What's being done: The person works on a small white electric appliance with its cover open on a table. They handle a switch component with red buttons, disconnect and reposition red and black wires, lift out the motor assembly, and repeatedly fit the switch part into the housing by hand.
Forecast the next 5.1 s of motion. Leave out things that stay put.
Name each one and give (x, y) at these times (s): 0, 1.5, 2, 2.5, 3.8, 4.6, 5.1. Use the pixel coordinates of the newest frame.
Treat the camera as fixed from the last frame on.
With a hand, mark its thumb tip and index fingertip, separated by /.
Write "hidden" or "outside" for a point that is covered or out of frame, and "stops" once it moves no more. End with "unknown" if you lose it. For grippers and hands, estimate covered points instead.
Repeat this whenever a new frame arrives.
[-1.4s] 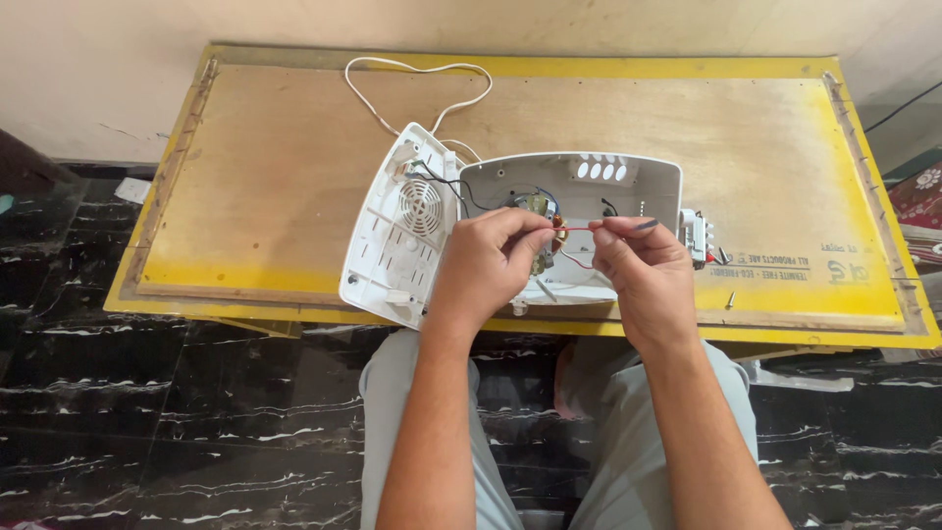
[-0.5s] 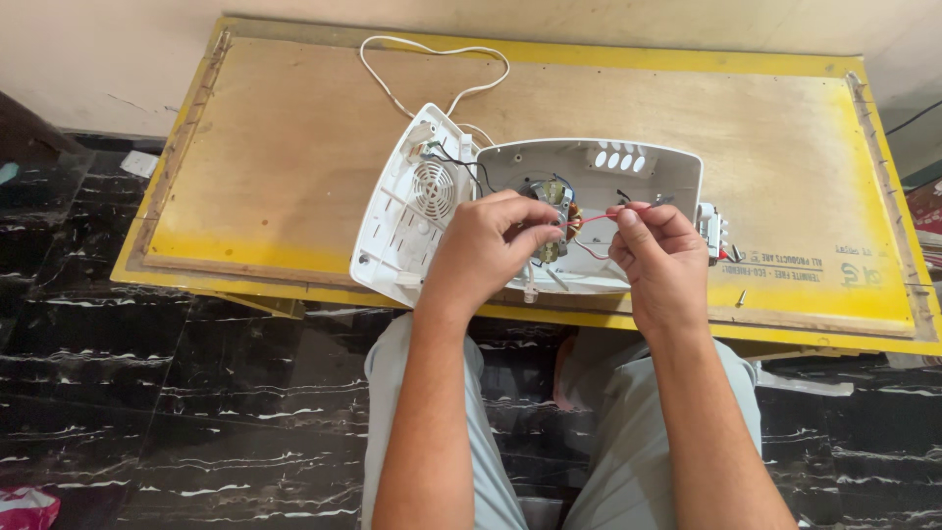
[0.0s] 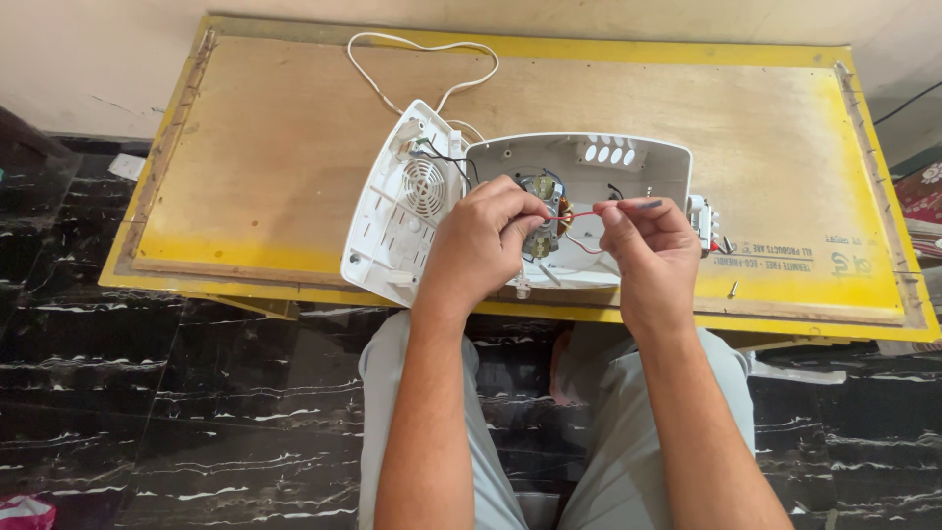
red wire with blue-grey sleeve: (589, 213) (572, 213) (576, 224) (580, 210) (589, 219) (581, 225) (584, 232)
left hand: (541, 219)/(541, 213) (550, 216)/(558, 197) (580, 249)/(589, 209) (578, 214)/(584, 191) (585, 232)/(585, 214) (577, 238)/(583, 213) (583, 250)/(582, 226)
right hand: (613, 213)/(624, 208) (579, 242)/(587, 228) (587, 238)/(599, 223) (585, 233)/(584, 221) (590, 234)/(598, 220) (587, 234)/(588, 219) (586, 235)/(590, 224)

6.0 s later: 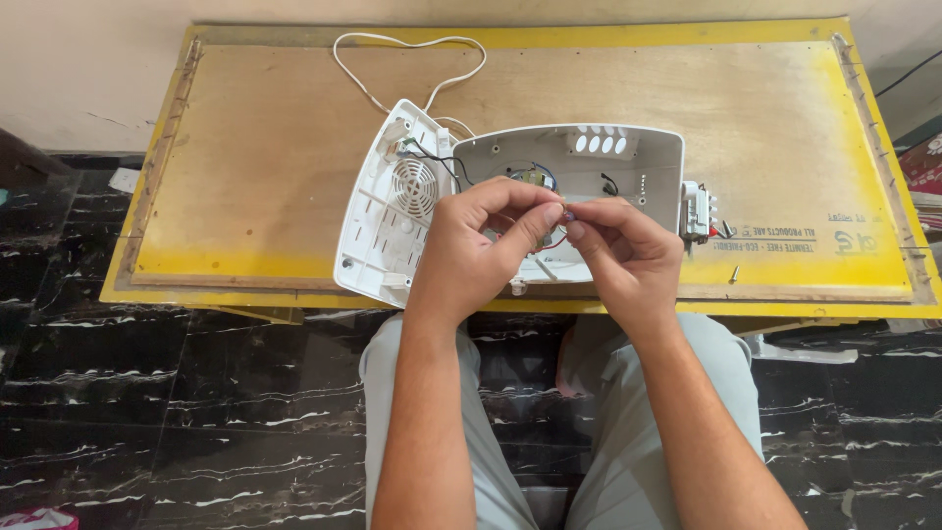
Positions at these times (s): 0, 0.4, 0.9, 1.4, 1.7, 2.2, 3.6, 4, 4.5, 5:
red wire with blue-grey sleeve: (567, 216) (559, 216) (559, 223) (559, 222) (560, 227) (558, 220) (555, 225) (556, 218) (482, 177) (484, 173)
left hand: (555, 212)/(555, 205) (541, 204)/(543, 206) (548, 211)/(550, 212) (548, 209)/(554, 213) (552, 216)/(558, 218) (549, 207)/(559, 213) (543, 201)/(557, 210) (550, 216)/(551, 202) (450, 167)/(437, 152) (456, 166)/(450, 161)
right hand: (574, 226)/(572, 210) (568, 229)/(570, 212) (562, 238)/(567, 225) (563, 238)/(570, 226) (561, 240)/(568, 229) (563, 232)/(568, 222) (562, 234)/(565, 225) (570, 228)/(565, 212) (677, 184)/(678, 169) (599, 228)/(632, 212)

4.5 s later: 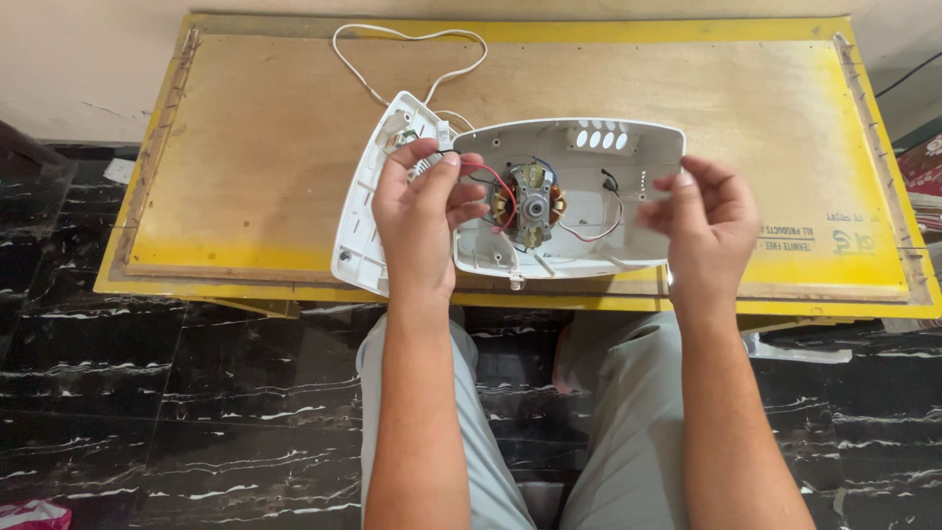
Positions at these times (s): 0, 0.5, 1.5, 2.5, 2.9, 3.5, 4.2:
red wire with blue-grey sleeve: (483, 168) (485, 163) (494, 180) (535, 158) (540, 159) stops
red wire with green sleeve: (615, 215) (615, 215) (633, 179) (600, 176) (614, 170) (645, 179) (583, 192)
white wires with black sleeves: (609, 183) (609, 183) (624, 162) (589, 185) (585, 184) (519, 173) hidden
left hand: (451, 157)/(438, 142) (457, 156)/(451, 152) (483, 172)/(459, 151) (574, 184)/(567, 163) (574, 186)/(573, 162) (503, 168)/(516, 157) (567, 179)/(570, 167)
right hand: (678, 179)/(679, 164) (599, 223)/(632, 207) (628, 189)/(618, 172) (607, 199)/(603, 182) (614, 198)/(608, 183) (651, 182)/(652, 159) (590, 207)/(589, 190)

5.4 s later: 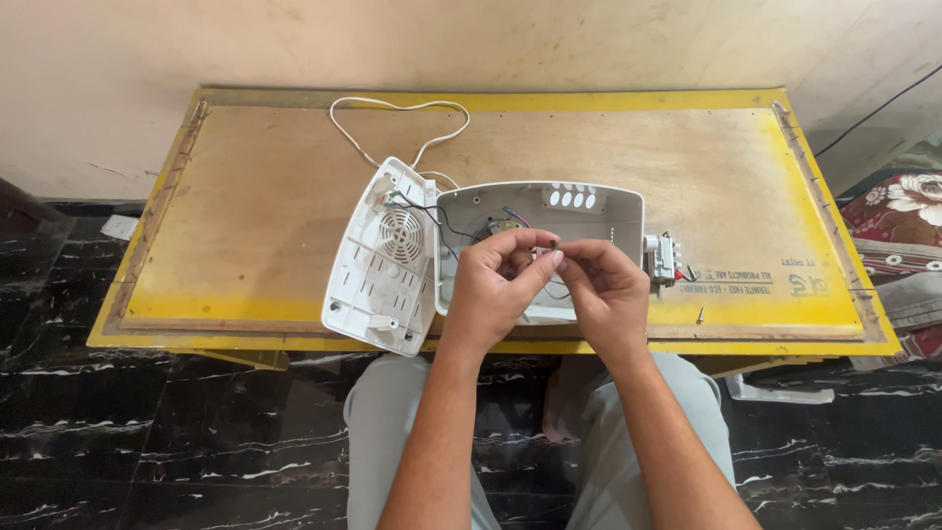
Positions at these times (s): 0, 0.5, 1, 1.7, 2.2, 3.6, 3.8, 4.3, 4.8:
red wire with green sleeve: (556, 252) (566, 261) (569, 263) (566, 260) (563, 257) (559, 251) (563, 248) (606, 226) (577, 258)
white wires with black sleeves: hidden hidden hidden hidden hidden hidden hidden (499, 227) (551, 229)
left hand: (557, 259)/(556, 247) (561, 270)/(563, 254) (566, 274)/(566, 256) (565, 267)/(561, 250) (563, 264)/(558, 250) (555, 261)/(551, 227) (549, 255)/(540, 218) (500, 238)/(487, 199) (538, 238)/(482, 176)
right hand: (561, 263)/(562, 250) (563, 263)/(564, 251) (567, 264)/(568, 252) (565, 261)/(566, 253) (562, 262)/(563, 251) (561, 260)/(563, 249) (567, 256)/(569, 244) (608, 240)/(613, 220) (586, 253)/(578, 250)

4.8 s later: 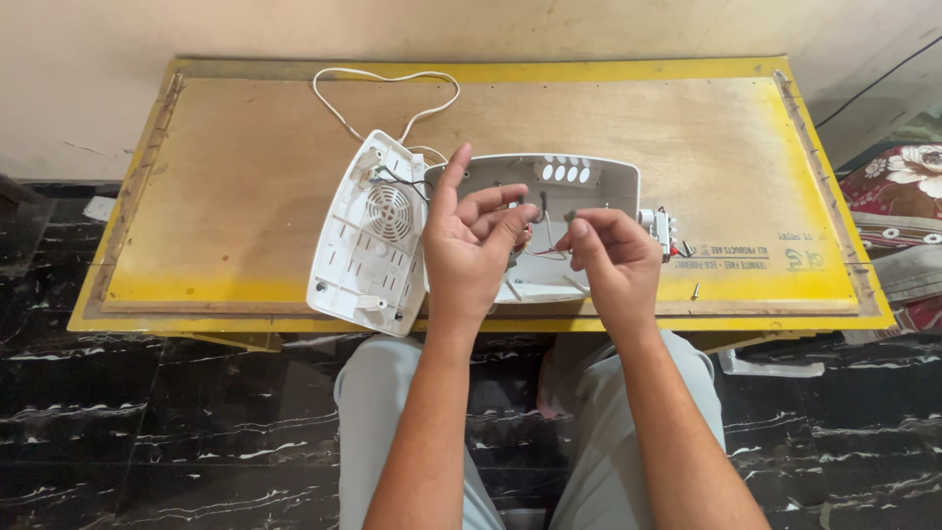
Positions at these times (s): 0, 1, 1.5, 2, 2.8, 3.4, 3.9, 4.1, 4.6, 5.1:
push-button switch block with red button: (661, 233) (659, 232) (658, 232) (655, 230) (679, 181) (645, 172) (555, 200) (545, 201) (551, 195) (565, 204)
red wire with green sleeve: (570, 233) (593, 214) (593, 214) (593, 214) hidden hidden hidden hidden hidden hidden
white wires with black sleeves: (543, 205) (564, 240) (607, 215) (607, 215) (600, 227) (593, 237) stops
left hand: (528, 212)/(469, 147) (559, 243)/(545, 190) unknown
right hand: (578, 227)/(570, 223) (645, 207)/(634, 204) (649, 241)/(679, 233) (648, 247)/(673, 234) (689, 195)/(700, 190) (652, 198)/(666, 183) (567, 229)/(585, 219) (556, 233)/(572, 227) (626, 236)/(650, 202) (703, 297)/(696, 271)

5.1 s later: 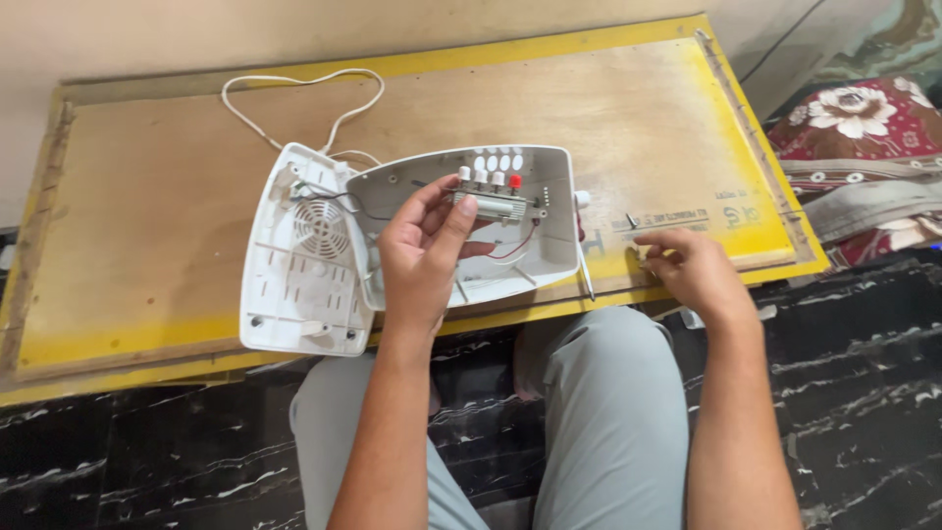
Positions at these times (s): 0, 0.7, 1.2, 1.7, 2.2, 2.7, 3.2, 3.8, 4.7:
push-button switch block with red button: (490, 199) (507, 219) (511, 219) (502, 214) stops
small metal screw: (645, 265) (625, 232) (616, 227) (616, 227) (620, 229) (624, 231) (628, 234) (614, 217) hidden
small dark screw: (631, 221) (631, 221) (631, 221) (624, 213) (604, 204) stops
left hand: (468, 203)/(464, 178) (485, 221)/(485, 190) (487, 220)/(485, 190) (479, 215)/(477, 184) stops
right hand: (650, 264)/(641, 239) (613, 228)/(621, 225) (623, 218)/(643, 205) (630, 218)/(631, 209) (607, 226)/(622, 208) (622, 196)/(630, 196) (629, 210)/(631, 208) (619, 217)/(625, 211) (619, 206)/(620, 189)

